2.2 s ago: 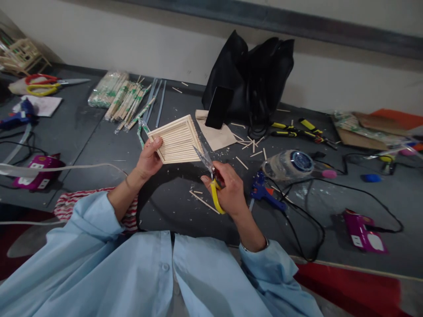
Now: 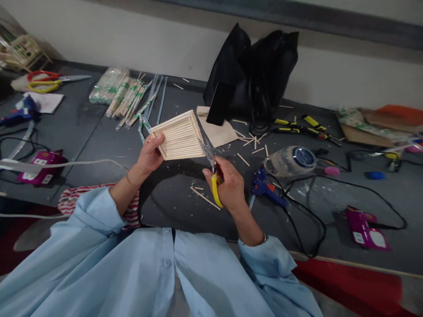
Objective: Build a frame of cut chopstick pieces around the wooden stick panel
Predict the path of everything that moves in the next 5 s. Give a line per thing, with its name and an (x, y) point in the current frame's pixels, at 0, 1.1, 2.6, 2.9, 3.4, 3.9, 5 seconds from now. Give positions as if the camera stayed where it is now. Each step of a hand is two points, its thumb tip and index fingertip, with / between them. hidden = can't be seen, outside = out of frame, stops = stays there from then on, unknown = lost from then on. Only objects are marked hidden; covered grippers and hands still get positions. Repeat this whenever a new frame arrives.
wooden stick panel: (180, 137) (184, 143) (186, 148) stops
left hand: (163, 133)/(169, 129) (168, 137)/(174, 134) (172, 142)/(177, 140) stops

